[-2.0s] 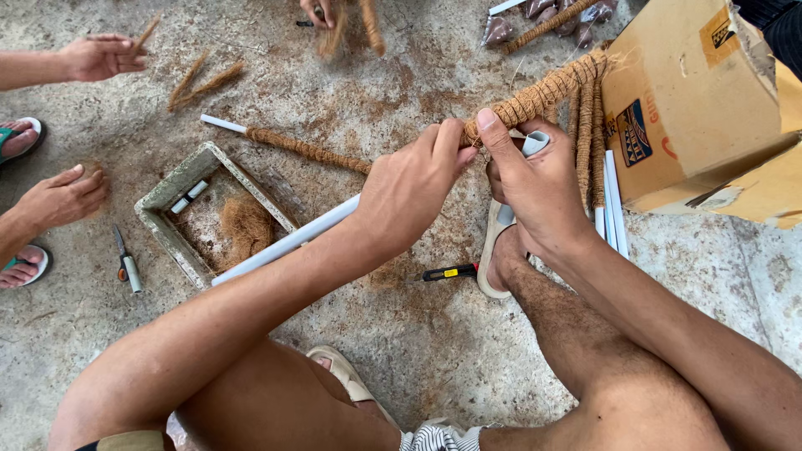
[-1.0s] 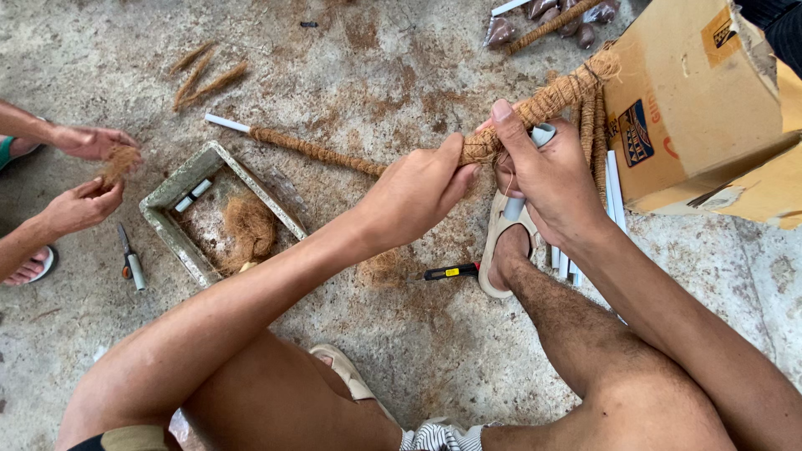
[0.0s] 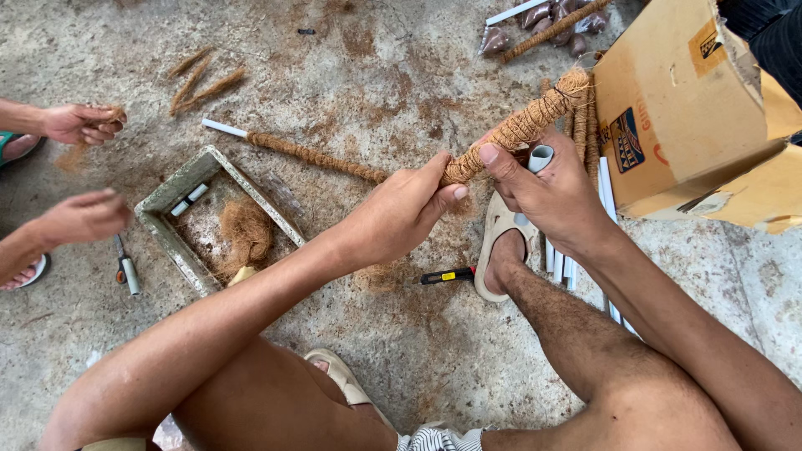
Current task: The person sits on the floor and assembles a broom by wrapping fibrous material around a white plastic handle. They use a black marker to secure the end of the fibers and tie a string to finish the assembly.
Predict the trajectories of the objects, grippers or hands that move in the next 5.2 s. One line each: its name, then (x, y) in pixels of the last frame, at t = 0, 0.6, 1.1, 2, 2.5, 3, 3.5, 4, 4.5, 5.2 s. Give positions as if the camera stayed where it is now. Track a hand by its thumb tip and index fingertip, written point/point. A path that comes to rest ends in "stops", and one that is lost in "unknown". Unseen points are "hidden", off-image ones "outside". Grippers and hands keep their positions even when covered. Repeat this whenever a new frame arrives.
white pipe wrapped in coconut fiber: (445, 175) (403, 163) (433, 258) (427, 164) (421, 152) (395, 163) (432, 305) (408, 174) (435, 164) (428, 169)
short pipe spool of black thread: (535, 173) (502, 225) (509, 252) (517, 172) (509, 175) (460, 229) (441, 212) (489, 191) (501, 162) (513, 162)
left hand: (465, 188)/(451, 176) (427, 165)/(416, 185) (464, 283)/(439, 262) (454, 174)/(430, 159) (451, 163)/(419, 153) (423, 166)/(406, 182) (455, 335)/(414, 323) (416, 177)/(408, 204) (443, 160)/(436, 179) (441, 173)/(435, 180)
right hand: (488, 153)/(484, 156) (471, 209)/(468, 216) (495, 242)/(508, 256) (479, 151)/(481, 185) (481, 126)/(477, 169) (448, 216)/(454, 211) (417, 255)/(457, 254) (448, 190)/(439, 173) (454, 152)/(461, 175) (472, 155)/(464, 183)

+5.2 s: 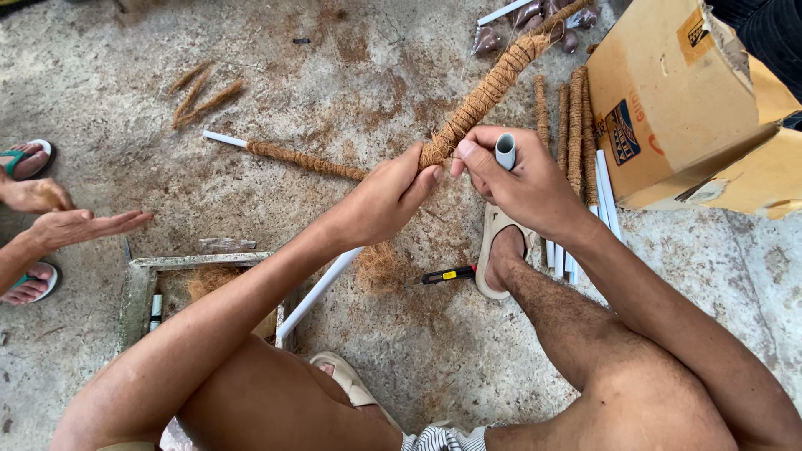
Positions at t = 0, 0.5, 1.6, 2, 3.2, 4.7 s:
white pipe wrapped in coconut fiber: (422, 167) (410, 186) (412, 174) (418, 151) (428, 241) (424, 214)
short pipe spool of black thread: (505, 155) (460, 218) (478, 175) (491, 146) (465, 185) (476, 152)
left hand: (435, 171)/(430, 178) (434, 195)/(417, 192) (430, 186)/(416, 183) (436, 153)/(423, 139) (442, 255)/(429, 263) (454, 221)/(448, 219)
right hand: (463, 150)/(458, 179) (461, 219)/(462, 215) (437, 170)/(453, 195) (449, 131)/(467, 169) (425, 193)/(436, 212) (442, 157)/(455, 185)

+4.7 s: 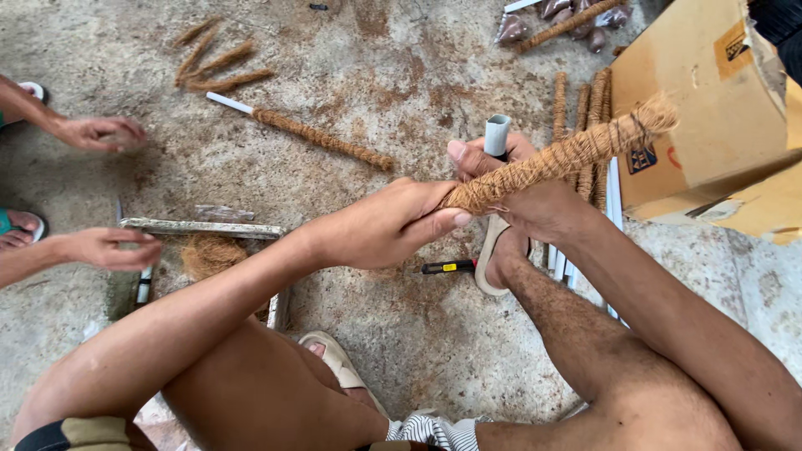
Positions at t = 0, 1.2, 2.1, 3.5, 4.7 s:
white pipe wrapped in coconut fiber: (439, 207) (424, 250) (429, 143) (423, 136) (377, 122)
short pipe spool of black thread: (496, 148) (472, 243) (508, 149) (495, 126) (480, 190)
left hand: (470, 218)/(462, 215) (443, 266)/(428, 259) (449, 147)/(452, 159) (440, 122)/(438, 156) (395, 104)/(395, 131)
right hand: (461, 149)/(470, 179) (446, 261)/(472, 268) (463, 148)/(462, 171) (494, 131)/(473, 125) (455, 190)/(468, 190)

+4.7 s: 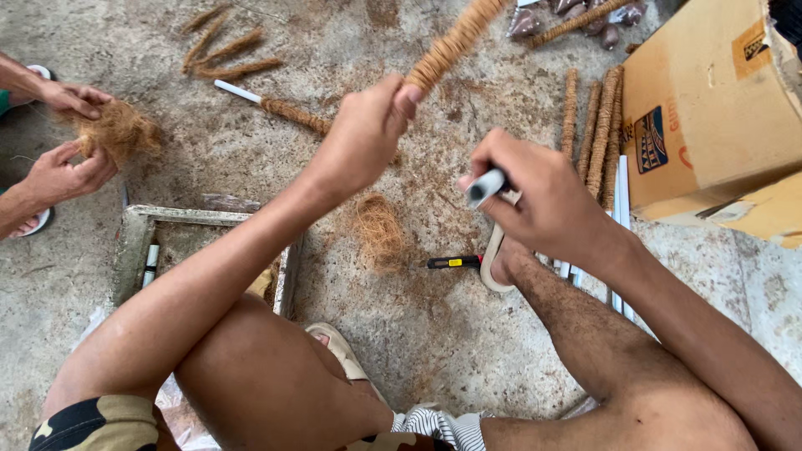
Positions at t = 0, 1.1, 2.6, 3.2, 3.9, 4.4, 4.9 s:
white pipe wrapped in coconut fiber: (388, 113) (428, 137) (436, 119) (401, 203) (419, 138) (412, 122) (448, 111)
short pipe spool of black thread: (491, 184) (489, 159) (484, 124) (498, 136) (548, 112) (442, 203) (581, 99)
left hand: (407, 95)/(406, 123) (436, 139)/(432, 150) (441, 120)/(439, 142) (438, 209)/(417, 203) (427, 127)/(420, 152) (415, 107)/(425, 131) (445, 96)/(465, 52)
right hand: (466, 184)/(480, 184) (463, 173)/(469, 179) (475, 146)/(475, 144) (502, 164)/(509, 164) (521, 121)/(515, 127) (440, 207)/(451, 185) (573, 75)/(524, 99)

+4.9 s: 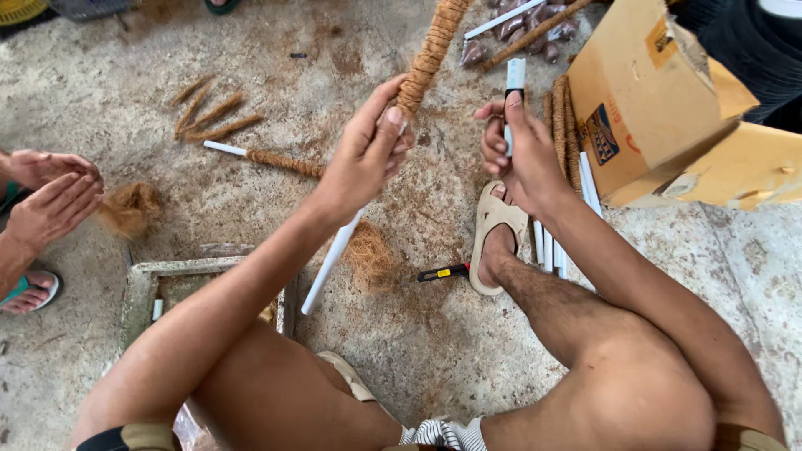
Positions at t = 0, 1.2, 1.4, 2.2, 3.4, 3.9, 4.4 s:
white pipe wrapped in coconut fiber: (395, 125) (441, 264) (437, 263) (449, 263) (463, 270) (452, 275) (452, 275)
short pipe spool of black thread: (514, 103) (482, 269) (483, 264) (481, 270) stops
loose clump of coconut fiber: (368, 254) (368, 254) (368, 254) (368, 254) (368, 254) (368, 245) (381, 240)
left hand: (402, 119)/(414, 81) (445, 258)/(432, 244) (444, 265)/(431, 250) (461, 254)/(447, 241) (480, 271)/(459, 249) (352, 248)/(346, 257) (360, 226)/(366, 223)
right hand: (507, 85)/(472, 112) (461, 233)/(475, 229) (461, 232)/(477, 223) (465, 225)/(465, 219) (452, 256)/(474, 234) (341, 254)/(353, 238) (359, 239)/(363, 240)

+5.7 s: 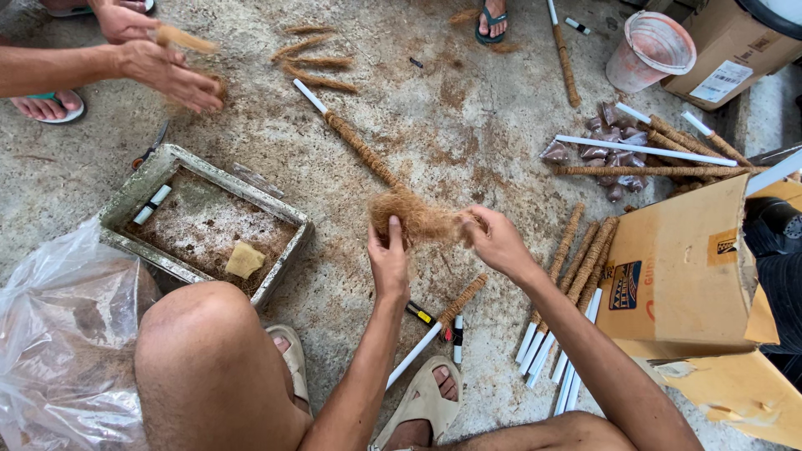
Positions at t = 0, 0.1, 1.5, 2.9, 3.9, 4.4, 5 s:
loose clump of coconut fiber: (414, 219) (416, 218) (365, 249) (355, 244) stops
small tuft of coconut fiber: hidden hidden (516, 184) (444, 245) (436, 237) (433, 223) (434, 227)
left hand: (400, 213)/(383, 205) (406, 215)/(393, 203) (366, 234)/(330, 238) (431, 239)/(454, 218) (415, 245)/(455, 222) (415, 247)/(453, 223) (450, 242)/(460, 237)
right hand: (450, 209)/(440, 214) (441, 214)/(439, 203) (520, 165)/(502, 178) (440, 227)/(430, 181) (440, 211)/(428, 177) (443, 202)/(427, 180) (450, 211)/(430, 209)

